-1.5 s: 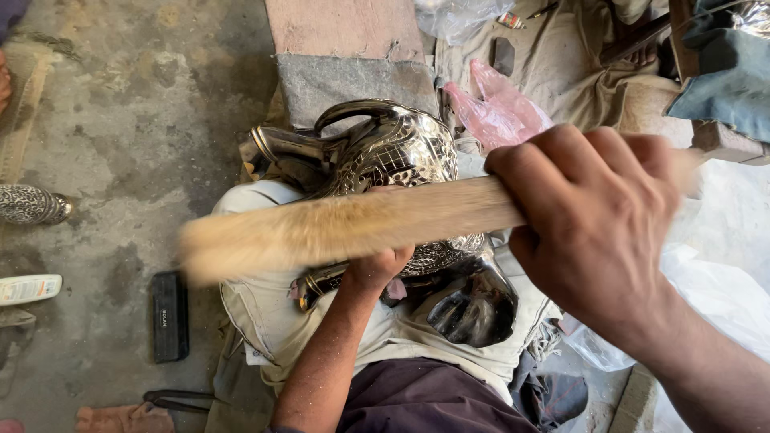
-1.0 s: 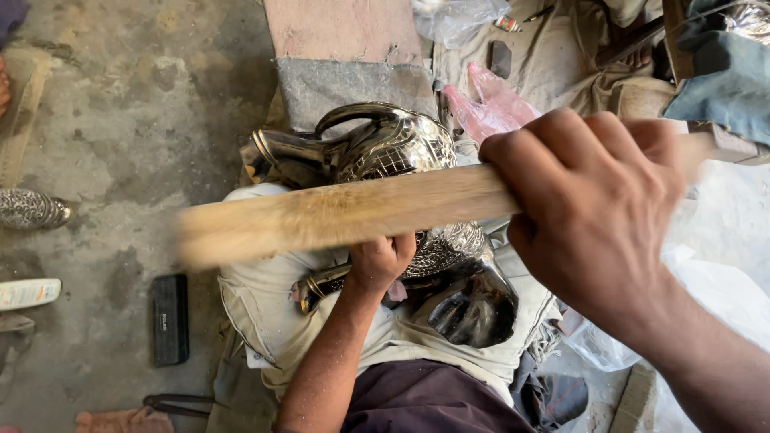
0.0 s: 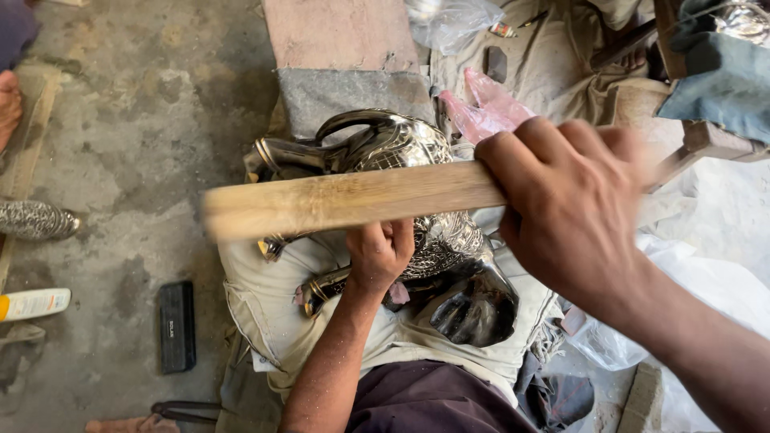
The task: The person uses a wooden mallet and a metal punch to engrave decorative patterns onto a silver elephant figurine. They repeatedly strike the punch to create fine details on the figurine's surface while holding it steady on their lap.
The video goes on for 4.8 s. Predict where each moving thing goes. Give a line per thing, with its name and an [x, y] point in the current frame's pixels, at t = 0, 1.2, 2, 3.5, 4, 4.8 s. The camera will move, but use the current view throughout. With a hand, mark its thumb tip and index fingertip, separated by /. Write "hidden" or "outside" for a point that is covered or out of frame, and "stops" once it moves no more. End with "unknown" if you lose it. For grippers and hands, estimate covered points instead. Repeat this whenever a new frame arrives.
wooden stick mallet: [439, 190] [475, 184] [497, 168] [428, 201] [438, 196] [499, 202]
metal punch: hidden [388, 227] [386, 209] hidden hidden [391, 234]
left hand: [404, 207]/[392, 199] [405, 206]/[395, 198] [405, 205]/[397, 201] [402, 218]/[394, 214] [407, 217]/[392, 216] [409, 217]/[394, 204]
right hand: [513, 163]/[498, 154] [533, 169]/[526, 155] [543, 180]/[535, 162] [498, 170]/[493, 166] [523, 183]/[507, 175] [543, 191]/[537, 182]

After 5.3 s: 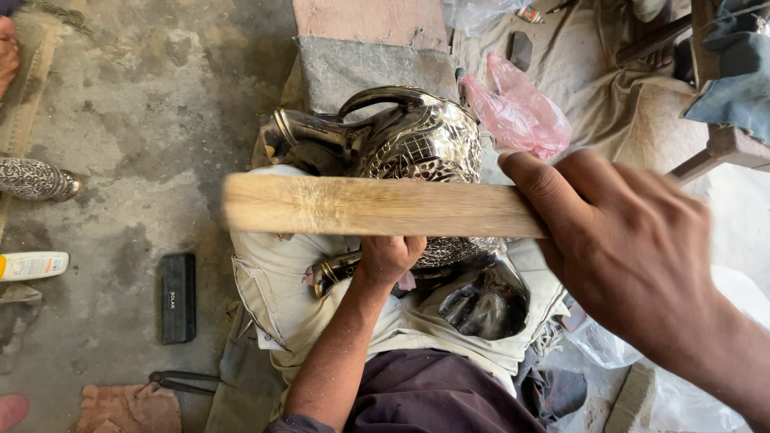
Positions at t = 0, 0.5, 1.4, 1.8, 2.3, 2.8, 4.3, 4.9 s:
wooden stick mallet: [463, 210] [522, 221] [422, 257] [492, 212] [563, 239] [641, 223] [627, 223] [649, 223]
metal punch: hidden hidden [393, 219] [383, 210] [369, 198] [483, 183] [495, 198] [505, 203]
left hand: [414, 214]/[410, 199] [420, 205]/[416, 190] [392, 216]/[410, 205] [404, 211]/[392, 209] [394, 200]/[375, 182] [477, 205]/[493, 167] [476, 212]/[504, 185] [468, 194]/[510, 187]
right hand: [529, 202]/[515, 159] [570, 224]/[564, 195] [505, 214]/[502, 193] [529, 212]/[540, 194] [540, 287]/[563, 298] [558, 275]/[585, 261] [575, 244]/[596, 239] [568, 244]/[579, 241]

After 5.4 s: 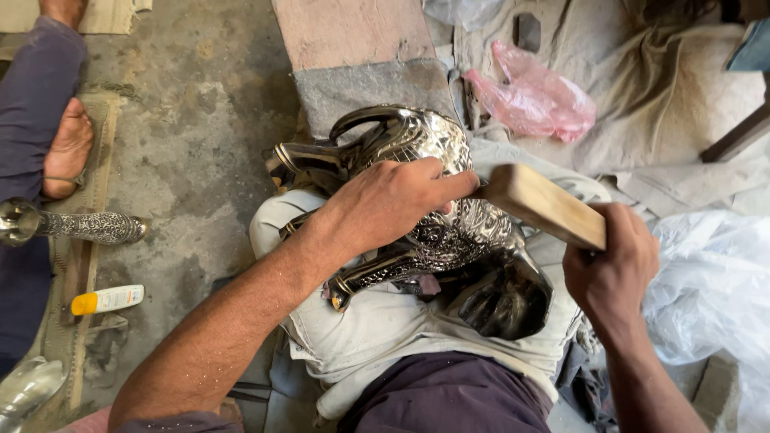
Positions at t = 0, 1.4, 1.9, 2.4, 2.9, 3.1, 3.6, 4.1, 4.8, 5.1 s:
wooden stick mallet: [562, 213] [561, 213] [648, 190] [572, 224] [576, 208] [569, 222] [573, 216] [561, 192] [536, 160] [545, 149]
metal punch: [470, 192] [449, 176] [454, 194] [453, 197] [456, 198] [449, 201] [416, 207] [385, 212] stops
left hand: [441, 195]/[469, 180] [441, 195]/[450, 159] [435, 203]/[452, 181] [438, 205]/[455, 181] [438, 206]/[455, 183] [437, 210]/[454, 182] [436, 210]/[454, 181] [408, 210]/[392, 201] stops
right hand: [582, 228]/[590, 214] [577, 235]/[587, 212] [583, 215]/[596, 207] [591, 217]/[594, 208] [589, 221]/[600, 201] [589, 224]/[593, 213] [594, 223]/[597, 204] [580, 191]/[577, 176] [570, 163]/[563, 139] [548, 175]/[559, 150]

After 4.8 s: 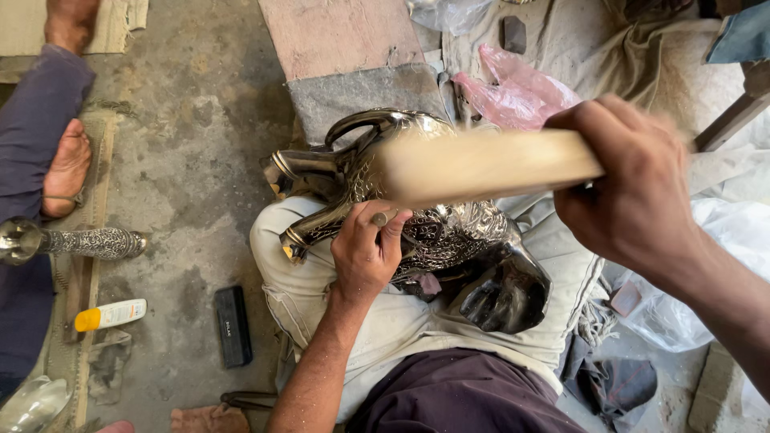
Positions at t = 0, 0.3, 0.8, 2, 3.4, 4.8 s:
wooden stick mallet: [529, 161] [537, 151] [550, 155] [559, 164] [596, 245] [614, 252]
metal punch: [383, 219] [388, 217] [392, 218] [400, 220] [331, 301] [314, 237]
left hand: [405, 213]/[389, 204] [409, 215]/[394, 205] [409, 216]/[396, 205] [405, 217]/[408, 204] [354, 296]/[337, 288] [346, 236]/[319, 225]
right hand: [562, 164]/[554, 140] [541, 176]/[551, 151] [559, 168]/[558, 143] [562, 168]/[565, 145] [565, 263]/[573, 268] [581, 263]/[590, 273]

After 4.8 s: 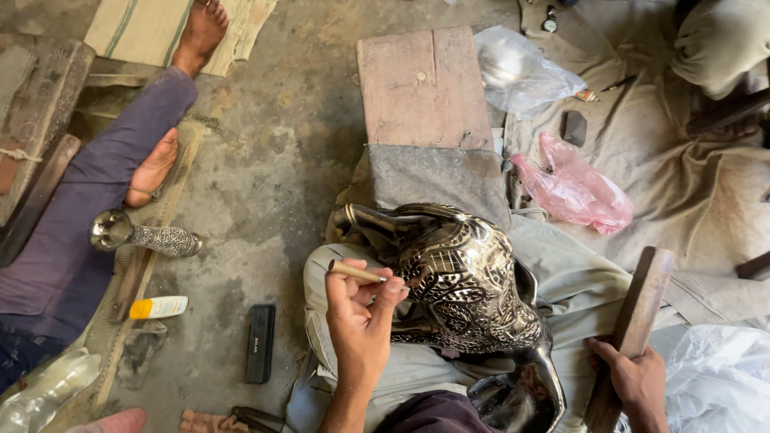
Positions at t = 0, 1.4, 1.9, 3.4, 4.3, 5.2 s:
wooden stick mallet: [629, 337] [448, 225] [451, 227] [482, 230] [416, 247] [410, 255]
left hand: [394, 280]/[368, 263] [418, 263]/[412, 258] [418, 262]/[414, 256] [428, 263]/[424, 251] [430, 270]/[423, 264] [429, 275]/[420, 266]
right hand: [595, 341]/[603, 353] [444, 213]/[412, 180] [458, 224]/[433, 199] [494, 223]/[469, 200] [499, 222]/[473, 200] [508, 233]/[479, 210]

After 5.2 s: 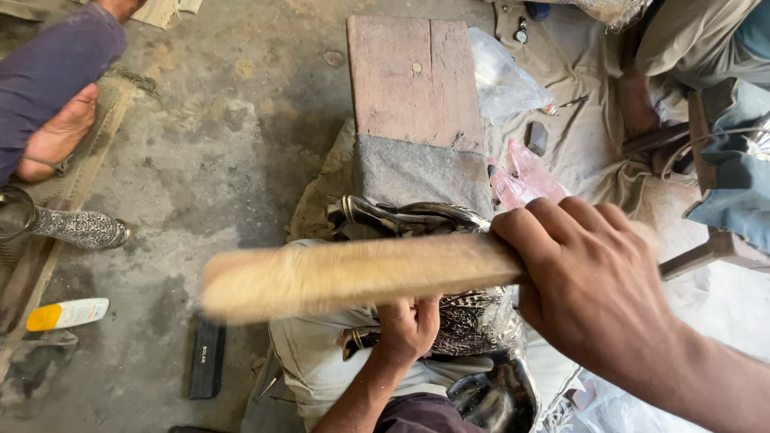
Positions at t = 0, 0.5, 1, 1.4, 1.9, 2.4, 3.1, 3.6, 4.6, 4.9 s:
wooden stick mallet: [433, 266] [472, 258] [495, 240] [409, 266] [424, 256] [424, 273] [440, 278] [435, 302] [546, 147] [480, 188]
metal punch: hidden hidden [416, 271] hidden hidden hidden hidden hidden [450, 251] [446, 251]
left hand: [436, 283]/[425, 273] [400, 274]/[384, 255] [440, 279]/[428, 267] [428, 278]/[421, 281] [427, 283]/[416, 275] [419, 289]/[418, 285] [420, 287]/[418, 283] [436, 295]/[431, 285] [460, 274]/[454, 249] [457, 272]/[450, 252]
right hand: [550, 252]/[520, 224] [545, 265]/[557, 232] [534, 252]/[540, 222] [515, 289]/[524, 247] [551, 277]/[548, 264] [553, 282]/[540, 267] [538, 294]/[543, 270] [551, 300]/[547, 277] [558, 258]/[564, 210] [566, 230]/[554, 218]

